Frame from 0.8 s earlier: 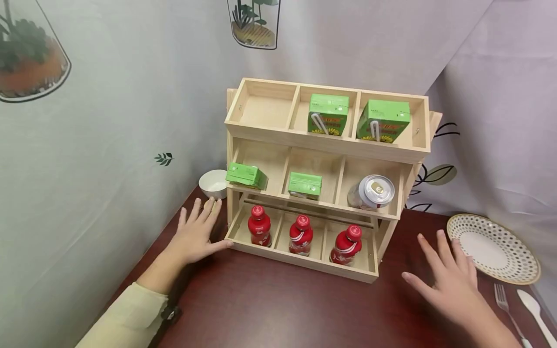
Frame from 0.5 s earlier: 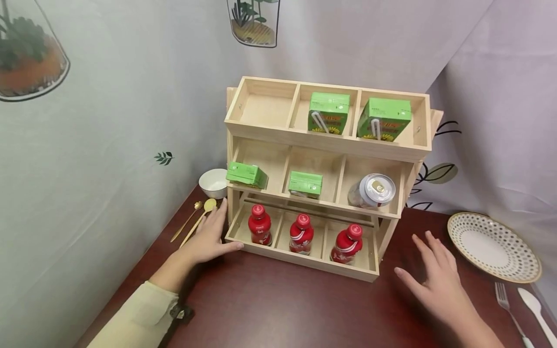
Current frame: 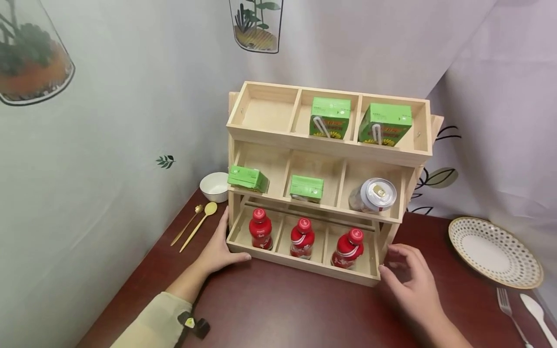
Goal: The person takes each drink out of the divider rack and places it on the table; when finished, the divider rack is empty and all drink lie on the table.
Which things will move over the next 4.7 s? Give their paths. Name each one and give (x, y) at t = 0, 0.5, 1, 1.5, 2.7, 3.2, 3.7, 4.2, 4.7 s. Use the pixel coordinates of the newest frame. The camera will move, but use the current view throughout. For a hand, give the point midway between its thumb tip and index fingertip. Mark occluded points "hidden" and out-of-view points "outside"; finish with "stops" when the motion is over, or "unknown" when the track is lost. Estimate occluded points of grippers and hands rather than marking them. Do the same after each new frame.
small red drink bottle: (348, 249) (348, 249) (349, 249) (362, 249) (419, 253) (413, 247) (411, 245) (414, 238) (414, 233)
right hand: (385, 261) (350, 252) (346, 253) (360, 254) (423, 252) (415, 246) (413, 244) (414, 241) (414, 235)

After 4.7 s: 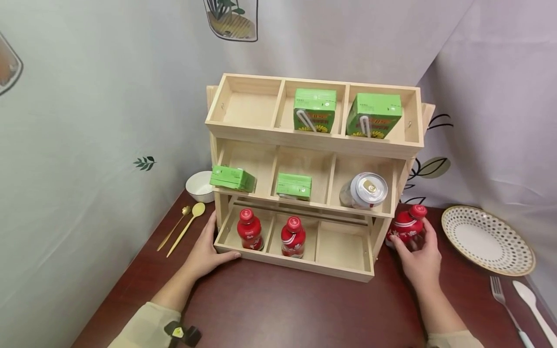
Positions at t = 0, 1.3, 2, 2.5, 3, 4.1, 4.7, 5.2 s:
small red drink bottle: (407, 226) (410, 199) stops
right hand: (407, 228) (407, 204) (405, 207) (404, 208) (412, 211) (402, 245) (398, 275) (378, 276)

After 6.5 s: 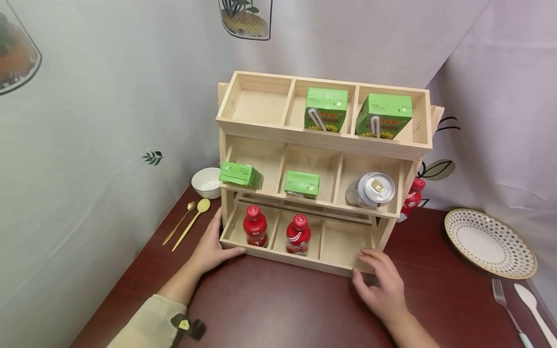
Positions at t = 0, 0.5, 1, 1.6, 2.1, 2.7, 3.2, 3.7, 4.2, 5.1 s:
small red drink bottle: (298, 235) (298, 235) (298, 235) (298, 235) (298, 235) (298, 238) (304, 240) (321, 243) (343, 250) (391, 267)
right hand: (356, 266) (333, 261) (319, 257) (306, 245) (297, 238) (296, 242) (304, 243) (316, 244) (340, 251) (391, 269)

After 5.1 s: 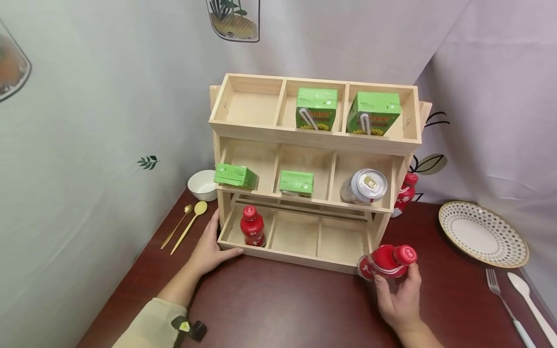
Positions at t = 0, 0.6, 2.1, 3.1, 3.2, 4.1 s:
small red drink bottle: (386, 262) (418, 264) (430, 230) (429, 215) (429, 214) (428, 204)
right hand: (385, 263) (423, 268) (436, 233) (435, 217) (435, 217) (433, 205)

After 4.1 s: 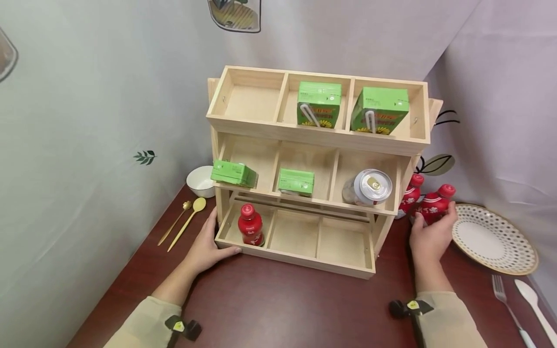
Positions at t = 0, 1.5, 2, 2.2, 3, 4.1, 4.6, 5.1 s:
right hand: (438, 208) (427, 219) (420, 235) (416, 244) (401, 265) (349, 269) (330, 263) (311, 258)

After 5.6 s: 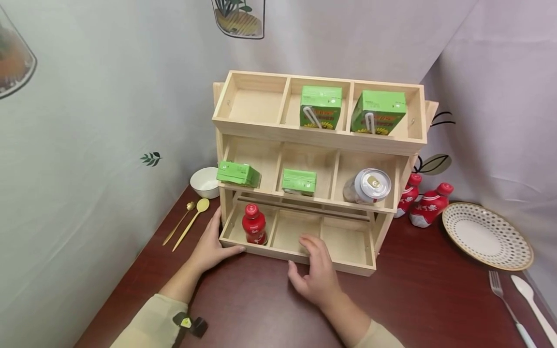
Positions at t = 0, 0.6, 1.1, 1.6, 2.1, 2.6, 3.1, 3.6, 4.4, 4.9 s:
small red drink bottle: (253, 223) (253, 223) (253, 223) (254, 223) (256, 226) (254, 232) (260, 235) (278, 241) (313, 254) (340, 261)
right hand: (293, 254) (262, 252) (250, 241) (253, 229) (254, 228) (251, 234) (257, 238) (276, 245) (311, 257) (339, 264)

